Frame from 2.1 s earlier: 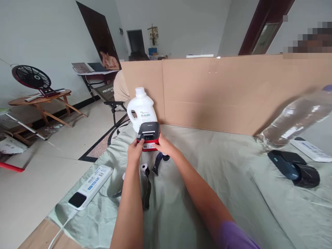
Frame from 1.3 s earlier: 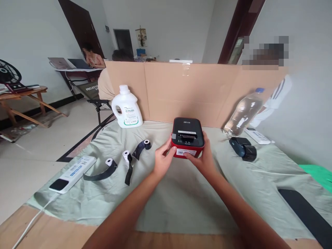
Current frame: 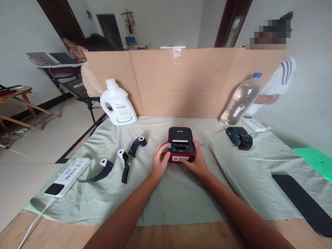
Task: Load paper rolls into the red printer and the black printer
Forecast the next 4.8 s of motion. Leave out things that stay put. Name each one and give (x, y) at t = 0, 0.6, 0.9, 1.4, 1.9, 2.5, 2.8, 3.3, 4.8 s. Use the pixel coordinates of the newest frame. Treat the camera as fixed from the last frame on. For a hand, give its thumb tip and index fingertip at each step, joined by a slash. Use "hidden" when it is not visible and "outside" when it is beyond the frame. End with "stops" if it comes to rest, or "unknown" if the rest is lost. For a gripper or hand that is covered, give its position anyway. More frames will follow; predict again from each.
white paper roll with black strip: (121, 154) (121, 154) (121, 154) (121, 154) (121, 154) (121, 154) (121, 154) (121, 154) (158, 134)
nearly empty roll with dark strip: hidden hidden hidden hidden hidden hidden (178, 137) (115, 148) (113, 150)
left hand: (169, 151)/(170, 144) (168, 143)/(165, 152) (168, 143)/(165, 152) (166, 149)/(169, 146) (166, 149)/(170, 145) (166, 148)/(171, 144) (166, 148)/(171, 144) (165, 145)/(171, 146) unknown
right hand: (181, 159)/(193, 139) (182, 159)/(192, 140) (182, 159)/(192, 139) (182, 159)/(193, 139) (194, 131)/(193, 122) (182, 143)/(178, 141) (182, 142)/(180, 139) (118, 148)/(113, 145) (162, 136)/(161, 128)

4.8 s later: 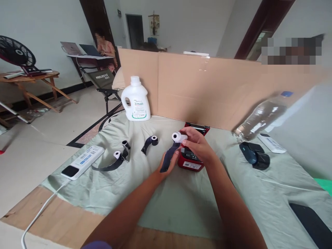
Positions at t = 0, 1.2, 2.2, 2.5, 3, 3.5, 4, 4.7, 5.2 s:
white paper roll with black strip: (178, 138) (196, 138) (197, 139) (195, 141) (194, 142) (192, 144) hidden hidden hidden
right hand: (182, 141)/(180, 133) (198, 142)/(197, 137) (204, 145)/(196, 138) (203, 145)/(195, 141) (201, 145)/(194, 142) (195, 147)/(189, 142) (207, 130)/(207, 128) (205, 149)/(205, 136) (205, 150)/(204, 136)

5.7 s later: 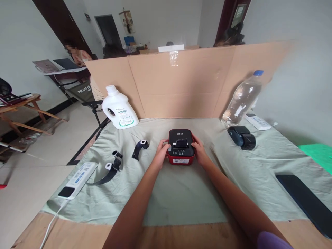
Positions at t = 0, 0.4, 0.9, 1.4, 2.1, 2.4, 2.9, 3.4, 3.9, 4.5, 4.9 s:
red printer with black lid: (181, 147) (181, 146) (181, 146) (182, 147) (133, 129) (134, 130) (130, 131) stops
small black printer: (241, 137) (241, 137) (241, 137) (241, 137) (241, 137) (241, 137) (241, 137) (238, 136) (201, 145) (185, 152) (186, 153)
paper roll wrapped in black strip: (144, 144) (144, 144) (143, 147) (139, 156) stops
left hand: (170, 144)/(169, 141) (162, 143)/(164, 144) (143, 147)/(144, 141) (166, 147)/(166, 141) (120, 130)/(121, 123) (121, 131)/(122, 125) (117, 133)/(113, 123) (175, 213)/(184, 195) (175, 212)/(184, 196) (171, 188)/(179, 181) (176, 163)/(178, 148)
right hand: (191, 143)/(189, 133) (194, 144)/(190, 137) (195, 145)/(191, 139) (192, 156)/(190, 144) (136, 137)/(133, 126) unknown

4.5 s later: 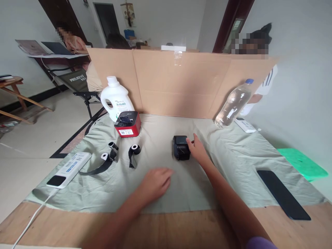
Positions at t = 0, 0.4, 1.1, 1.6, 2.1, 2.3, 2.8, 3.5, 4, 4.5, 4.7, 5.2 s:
small paper roll with curled black strip: hidden hidden hidden hidden (182, 144) (182, 144) (182, 144) (181, 145) (175, 133) (106, 159) (109, 169) (109, 168)
left hand: (168, 178)/(175, 172) (172, 157)/(175, 143) (172, 157)/(175, 143) (172, 156)/(174, 142) (171, 157)/(174, 142) (172, 157)/(174, 142) (179, 161)/(175, 144) (176, 166)/(173, 144) (177, 165)/(174, 149) (176, 165)/(173, 144) (177, 165)/(173, 144) unknown
right hand: (187, 139)/(193, 134) (191, 142)/(190, 137) (190, 142)/(187, 137) (194, 145)/(190, 140) (191, 141)/(188, 141) (190, 141)/(187, 140) (194, 142)/(190, 143) (184, 147)/(181, 144) (174, 136)/(175, 134) (105, 165)/(104, 160) (106, 170)/(109, 167) (134, 145)/(131, 144)

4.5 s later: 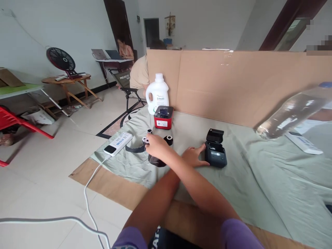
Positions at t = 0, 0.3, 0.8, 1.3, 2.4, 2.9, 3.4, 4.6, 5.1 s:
small black printer: (216, 152) (215, 152) (216, 152) (216, 152) hidden (224, 156) stops
paper roll wrapped in black strip: (169, 140) (169, 140) (169, 140) (169, 144) (212, 147) (219, 144) (210, 150) (219, 148) (218, 143)
small paper roll with curled black strip: (147, 142) (147, 152) stops
right hand: (148, 146)/(147, 142) (146, 152)/(148, 150) (169, 137)/(166, 135) (172, 148)/(167, 141) (211, 150)/(205, 137) (220, 148)/(215, 128) (209, 159)/(202, 137) (222, 152)/(212, 139) (218, 150)/(213, 136)

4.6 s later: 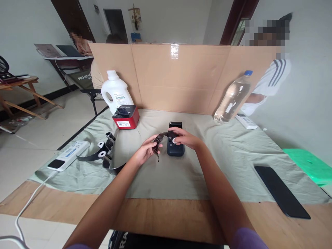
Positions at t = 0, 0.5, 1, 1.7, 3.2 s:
left hand: (157, 142)/(160, 136) (158, 142)/(161, 133) (167, 149)/(167, 137) (174, 154)/(166, 140) (178, 161)/(183, 159)
right hand: (174, 141)/(167, 131) (173, 140)/(169, 128) (178, 138)/(174, 129) (180, 138)/(176, 134) (176, 140)/(178, 135)

